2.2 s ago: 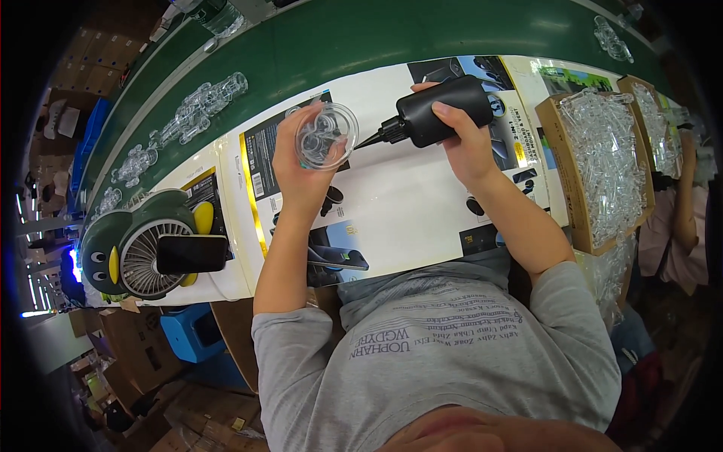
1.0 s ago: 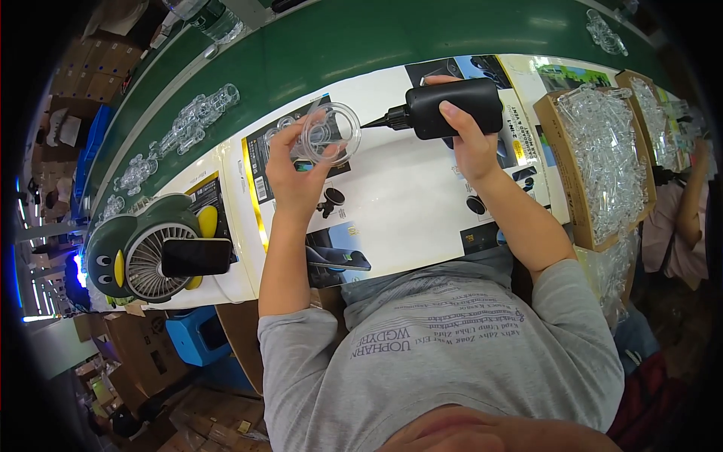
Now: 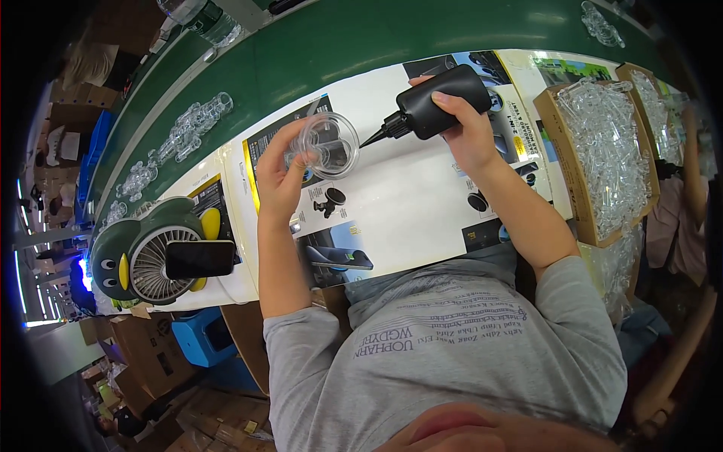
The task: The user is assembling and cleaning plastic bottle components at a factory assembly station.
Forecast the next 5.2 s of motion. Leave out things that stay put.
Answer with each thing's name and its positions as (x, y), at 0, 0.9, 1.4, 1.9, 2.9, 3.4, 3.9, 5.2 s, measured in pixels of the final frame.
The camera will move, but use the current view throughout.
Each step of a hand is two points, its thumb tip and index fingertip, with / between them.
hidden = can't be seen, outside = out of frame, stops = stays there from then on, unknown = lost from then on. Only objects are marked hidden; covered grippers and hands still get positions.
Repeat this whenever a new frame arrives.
black glue bottle: (441, 102) (442, 105) (436, 116) (430, 125) (432, 113) (414, 92) (379, 119) (388, 111)
clear plastic robot legs with round rim: (323, 147) (334, 188) (338, 210) (346, 222) (347, 208) (332, 140) (335, 130) (573, 29)
left hand: (315, 150)/(309, 123) (329, 175)/(334, 163) (340, 191)/(350, 188) (351, 206)/(361, 205) (347, 197)/(349, 177) (321, 139)/(312, 119) (317, 139)/(310, 111) (301, 133)/(306, 119)
right hand: (439, 97)/(421, 83) (439, 101)/(417, 85) (431, 119)/(409, 100) (425, 133)/(400, 118) (437, 110)/(412, 91) (421, 102)/(410, 66) (407, 121)/(393, 82) (560, 9)/(554, 10)

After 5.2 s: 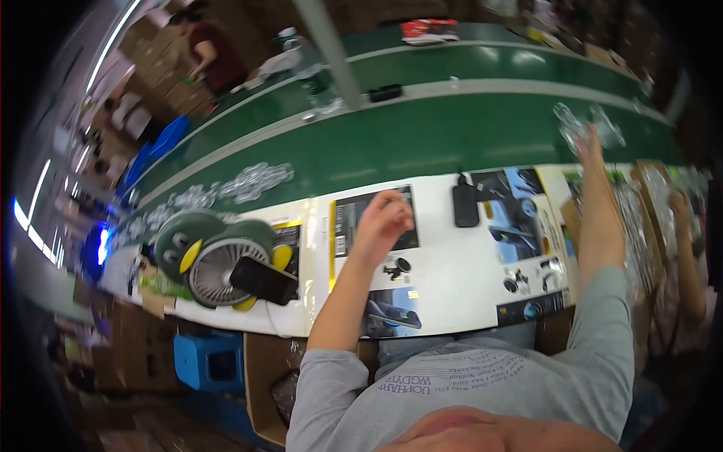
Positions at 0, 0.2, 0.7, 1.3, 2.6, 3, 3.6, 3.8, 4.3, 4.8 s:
clear plastic robot legs with round rim: (590, 138) (572, 135) (478, 176) (429, 251) (432, 254) (465, 264) (467, 269) (467, 269) (474, 273) (373, 223)
clear plastic robot bottle body: (572, 129) (561, 126) (417, 169) (341, 206) (368, 219) (403, 273) (415, 254) (419, 248) (428, 251) (454, 243)
left hand: (391, 208)/(395, 198) (396, 207)/(401, 198) (395, 196)/(410, 187) (294, 194)/(319, 180) (323, 202)/(346, 176) (445, 289)/(441, 220) (449, 259)/(420, 200) (451, 249)/(420, 195) (463, 264)/(430, 196) (483, 271)/(461, 199)
right hand: (580, 120)/(576, 123) (570, 116)/(567, 120) (469, 188)/(467, 165) (435, 277)/(426, 247) (435, 278)/(427, 238) (443, 287)/(436, 248) (438, 286)/(434, 254) (436, 282)/(435, 251) (440, 286)/(438, 253) (446, 275)/(441, 242)

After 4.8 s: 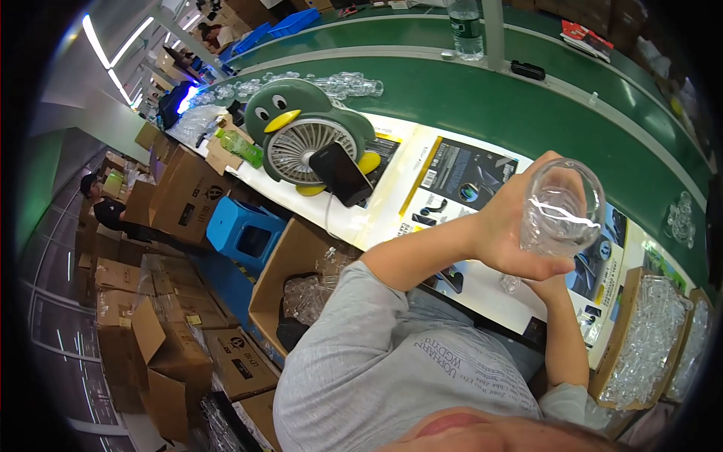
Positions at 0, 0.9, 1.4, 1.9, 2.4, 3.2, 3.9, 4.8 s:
black glue bottle: (556, 203) (556, 203) (556, 203) (556, 203) (556, 203) (556, 203) (555, 207) (592, 211)
clear plastic robot legs with round rim: (469, 167) (398, 87) (381, 87) stops
clear plastic robot bottle body: (558, 217) (440, 98) (425, 95) stops
clear plastic robot legs with round rim: hidden hidden hidden hidden hidden (306, 273) (498, 130) (502, 166)
left hand: (559, 267)/(574, 189) (457, 108)/(464, 94) (473, 256)/(480, 242) (357, 264)/(359, 266) (376, 268)/(374, 267) (283, 284)/(310, 265) (493, 122)/(504, 124) (509, 181)/(504, 149)
right hand: (510, 261)/(523, 228) (552, 227)/(557, 212) (554, 225)/(558, 210) (553, 225)/(557, 211) (554, 227)/(557, 214) (571, 216)/(564, 194) (566, 208)/(547, 197) (600, 207)/(595, 191)

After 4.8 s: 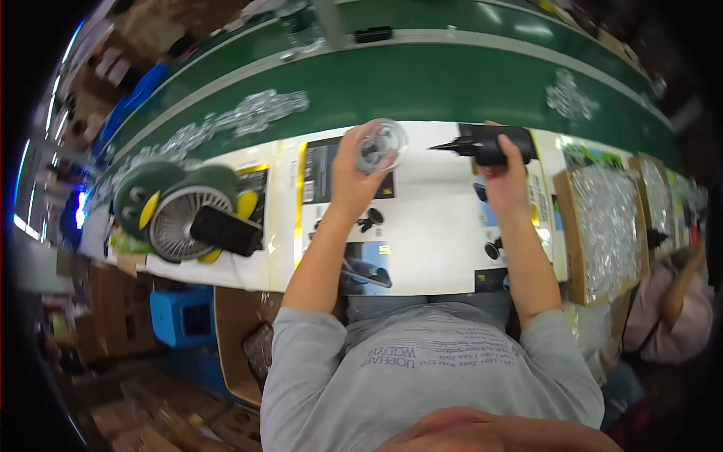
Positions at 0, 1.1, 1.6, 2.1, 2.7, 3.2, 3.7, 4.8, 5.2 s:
black glue bottle: (495, 146) (493, 161) (495, 160) (498, 157) (497, 155) (496, 154) (497, 155) (498, 160) (497, 164)
clear plastic robot legs with round rim: (380, 146) (389, 156) (388, 155) (389, 154) (392, 154) (390, 160) (395, 169) (390, 201) (387, 207)
left hand: (392, 157)/(375, 128) (402, 161)/(395, 133) (399, 161)/(394, 133) (396, 161)/(387, 135) (386, 161)/(388, 136) (374, 165)/(382, 138) (384, 166)/(388, 145) (385, 189)/(395, 179) (383, 194)/(396, 186)
right hand: (502, 139)/(491, 125) (494, 156)/(485, 136) (496, 156)/(489, 133) (499, 152)/(492, 130) (498, 150)/(491, 130) (498, 150)/(488, 131) (498, 151)/(490, 130) (501, 156)/(486, 133) (499, 162)/(483, 137)

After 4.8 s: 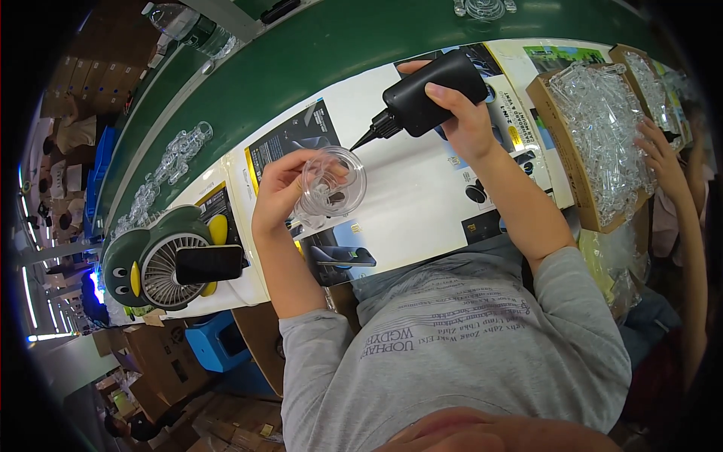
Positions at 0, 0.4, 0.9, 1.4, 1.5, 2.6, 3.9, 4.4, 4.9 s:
black glue bottle: (433, 94) (432, 99) (431, 102) (428, 105) (428, 106) (421, 77) (376, 102) stops
clear plastic robot legs with round rim: (330, 184) (328, 192) (334, 200) (340, 208) (342, 208) (314, 159) outside (435, 45) (383, 142)
clear plastic robot bottle body: (483, 7) (483, 7) (483, 7) (483, 7) (483, 7) (483, 7) outside (338, 34) (248, 148)
left hand: (317, 176)/(329, 157) (316, 182)/(332, 165) (326, 185)/(340, 175) (334, 192)/(349, 182) (337, 195)/(352, 183) (301, 152)/(306, 132) (301, 134)/(293, 110) (287, 129)/(279, 103) (212, 147)/(218, 133)
right hand: (432, 88)/(408, 66) (431, 96)/(404, 73) (430, 101)/(403, 75) (427, 106)/(405, 78) (426, 108)/(405, 78) (414, 80)/(406, 57) outside (423, 45)/(397, 39) (374, 156)/(367, 132)

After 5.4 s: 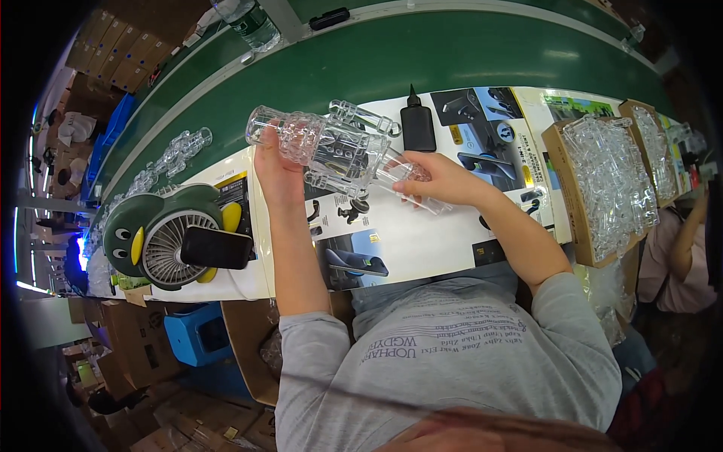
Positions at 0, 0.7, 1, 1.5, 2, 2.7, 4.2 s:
clear plastic robot legs with round rim: (412, 181) (414, 172) (431, 215) (428, 229) (429, 207) hidden (220, 133)
clear plastic robot bottle body: (324, 147) (294, 170) (191, 385) (226, 338) (254, 299) (431, 335) (269, 104)
left hand: (264, 130)/(278, 115) (307, 154)/(279, 117) (346, 318)/(301, 205) (350, 261)/(296, 164) (374, 233)/(314, 154) (487, 227)/(480, 156) (310, 328)/(314, 318)
right hand: (398, 188)/(393, 172) (419, 203)/(414, 163) (418, 239)/(397, 189) (424, 256)/(395, 218) (400, 231)/(389, 197) (425, 183)/(423, 158) (421, 158)/(412, 141)

